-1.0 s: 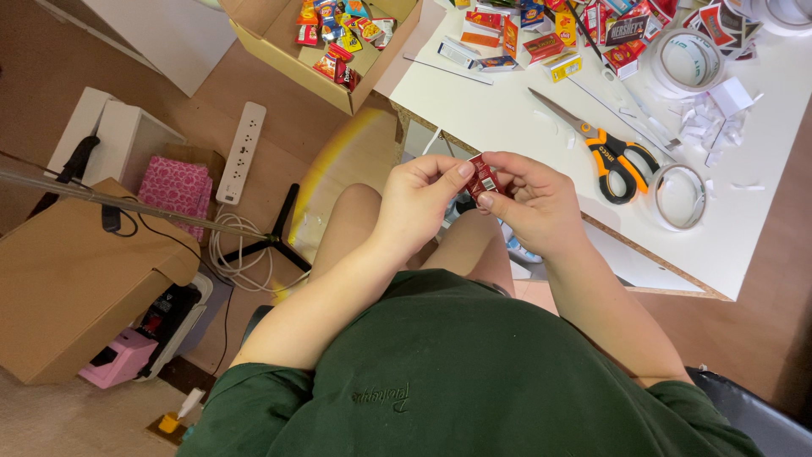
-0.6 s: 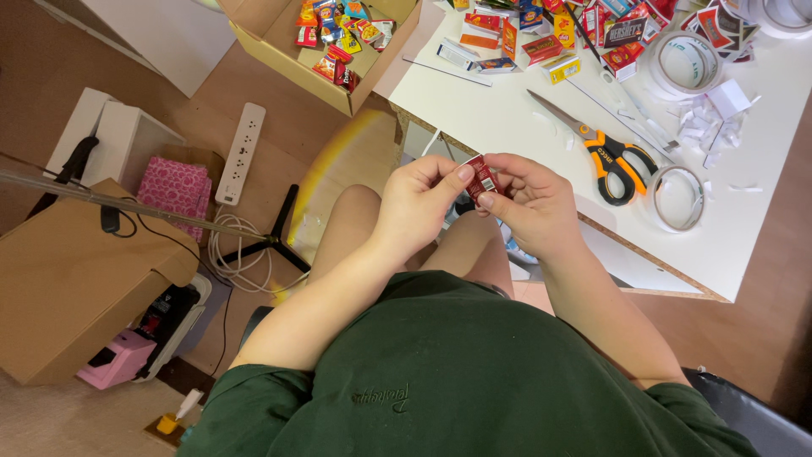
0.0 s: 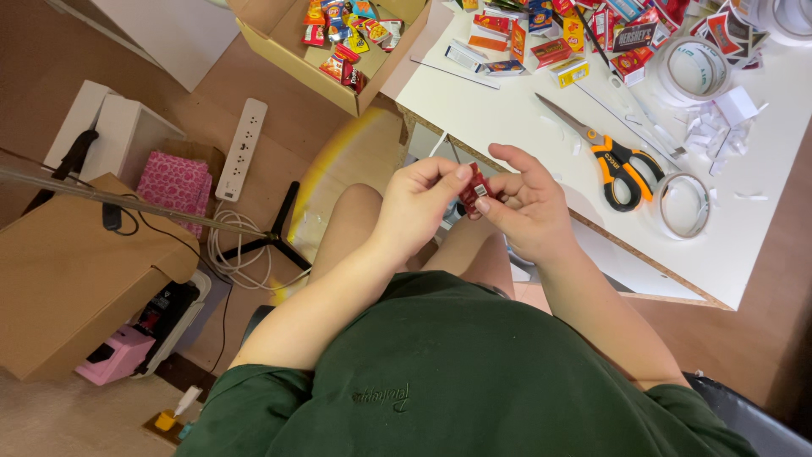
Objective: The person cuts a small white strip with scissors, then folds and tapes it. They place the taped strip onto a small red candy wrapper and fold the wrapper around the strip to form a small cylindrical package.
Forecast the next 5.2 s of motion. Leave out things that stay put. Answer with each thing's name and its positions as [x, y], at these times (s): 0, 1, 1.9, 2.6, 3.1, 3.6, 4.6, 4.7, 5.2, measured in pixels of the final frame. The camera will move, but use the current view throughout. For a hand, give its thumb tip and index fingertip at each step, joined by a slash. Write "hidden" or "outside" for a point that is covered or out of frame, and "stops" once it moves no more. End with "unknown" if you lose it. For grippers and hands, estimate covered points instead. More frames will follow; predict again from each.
small red candy wrapper: [473, 190] [474, 219] [482, 222] [483, 209] [484, 211] [481, 209] [476, 207] [471, 206] [469, 202]
left hand: [469, 166]/[475, 178] [481, 239]/[485, 208] [479, 241]/[485, 197] [474, 219]/[472, 187] [458, 220]/[454, 228] [452, 194]/[453, 224] [452, 190]/[455, 208] [449, 184]/[454, 202] [452, 188]/[456, 185]
right hand: [478, 205]/[493, 149] [500, 222]/[507, 205] [490, 237]/[489, 228] [492, 227]/[486, 227] [499, 220]/[494, 217] [497, 219]/[492, 219] [487, 223]/[483, 226] [478, 227]/[479, 231] [493, 201]/[495, 184]

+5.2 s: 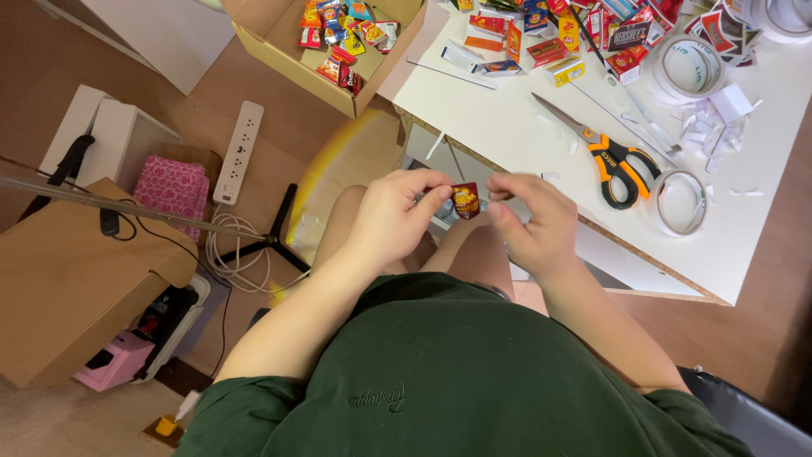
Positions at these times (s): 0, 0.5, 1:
small red candy wrapper: [466, 201] [453, 213] [456, 207]
left hand: [449, 187]/[453, 184] [454, 194]/[454, 194] [468, 229]/[466, 187]
right hand: [490, 199]/[492, 182] [468, 204]/[469, 213] [476, 187]/[471, 210]

